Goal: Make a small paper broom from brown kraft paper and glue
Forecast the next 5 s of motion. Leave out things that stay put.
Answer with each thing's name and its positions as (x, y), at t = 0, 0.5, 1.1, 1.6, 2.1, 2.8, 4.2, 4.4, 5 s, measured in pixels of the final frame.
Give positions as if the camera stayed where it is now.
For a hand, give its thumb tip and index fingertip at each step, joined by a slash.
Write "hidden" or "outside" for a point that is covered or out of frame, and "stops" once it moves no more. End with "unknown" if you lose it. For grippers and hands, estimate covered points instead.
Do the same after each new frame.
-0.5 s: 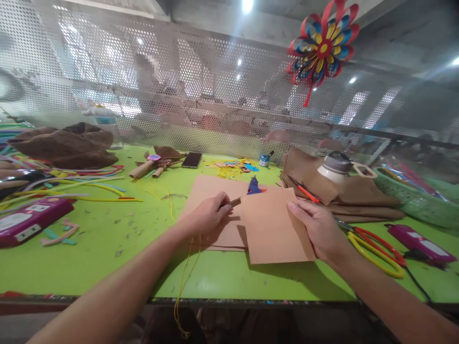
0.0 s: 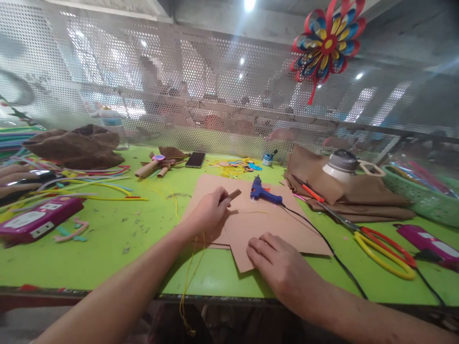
small brown kraft paper sheet: (255, 239) (250, 226) (282, 249) (252, 234) (264, 243) (260, 243) (241, 256) (247, 233) (261, 229)
rolled brown paper handle with yellow string: (232, 196) (238, 202) (230, 186) (237, 190) (240, 200) (243, 195) (240, 178) (235, 180) (244, 218)
left hand: (229, 199)/(228, 204) (234, 205)/(231, 209) (227, 191)/(226, 194) (236, 196)/(232, 197) (241, 204)/(237, 206) (241, 201)/(239, 201) (239, 185)/(237, 185) (233, 186)/(232, 186) (239, 218)/(237, 220)
right hand: (259, 262)/(247, 253) (252, 239)/(245, 241) (284, 216)/(272, 214) (245, 217)/(246, 214) (262, 200)/(262, 198) (268, 277)/(268, 274) (289, 303)/(266, 294) (280, 256)/(263, 253) (285, 246)/(272, 244)

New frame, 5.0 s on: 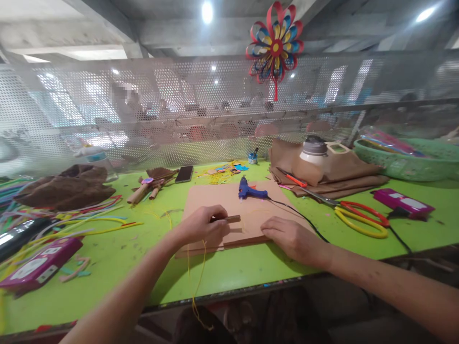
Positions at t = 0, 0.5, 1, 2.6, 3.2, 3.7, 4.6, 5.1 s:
small brown kraft paper sheet: (247, 226) (239, 233) stops
rolled brown paper handle with yellow string: (232, 220) (227, 224) (228, 226) (225, 236) stops
blue hot glue gun: (249, 191) (249, 191) (249, 191) hidden (259, 211) (258, 217) stops
left hand: (226, 222)/(226, 224) (225, 225)/(224, 229) (223, 228)/(222, 230) (214, 240)/(223, 236) (222, 236)/(228, 234) stops
right hand: (272, 236)/(261, 238) (240, 233)/(241, 223) (270, 217)/(281, 227) unknown

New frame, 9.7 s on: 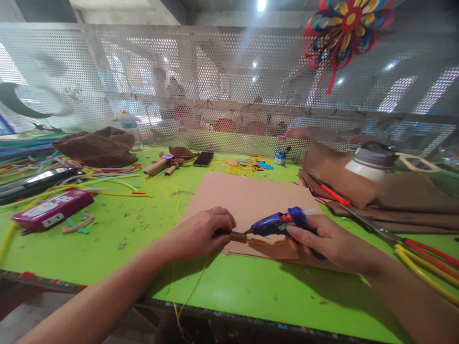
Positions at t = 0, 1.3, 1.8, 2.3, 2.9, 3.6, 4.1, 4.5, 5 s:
blue hot glue gun: (281, 224) (279, 224) (279, 226) (285, 226) (290, 219) (284, 224) (282, 224) stops

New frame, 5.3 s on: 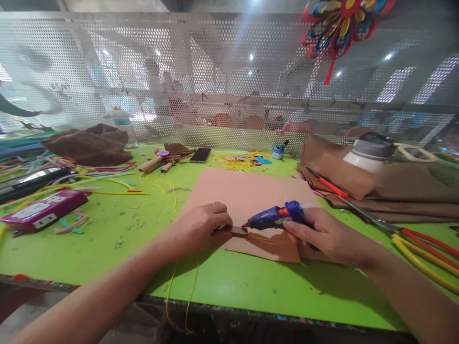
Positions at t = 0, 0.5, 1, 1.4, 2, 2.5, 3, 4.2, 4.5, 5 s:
blue hot glue gun: (279, 217) (280, 221) (279, 218) (279, 217) (288, 209) (284, 213) (281, 215) stops
right hand: (283, 225)/(293, 240) (284, 232)/(283, 240) (283, 228)/(286, 240) (283, 227)/(293, 242) (294, 215)/(292, 235) (289, 218)/(290, 238) (285, 220)/(296, 241) (284, 228)/(302, 245) (284, 224)/(302, 242) (285, 225)/(294, 241)

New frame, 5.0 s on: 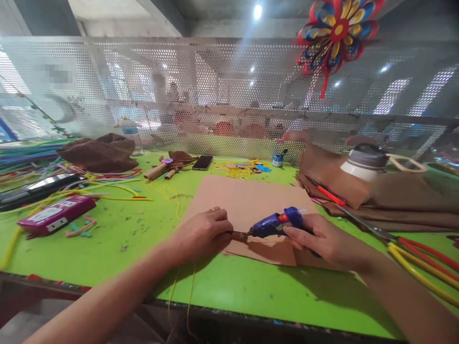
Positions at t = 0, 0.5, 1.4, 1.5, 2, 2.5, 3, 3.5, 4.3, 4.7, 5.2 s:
right hand: (282, 231)/(291, 247) (283, 229)/(287, 243) (278, 230)/(280, 242) (278, 230)/(281, 243) (283, 232)/(285, 242) (280, 233)/(284, 245) (279, 232)/(284, 245) (279, 234)/(281, 243) (285, 232)/(294, 245) (285, 233)/(296, 246) (283, 241)/(297, 253)

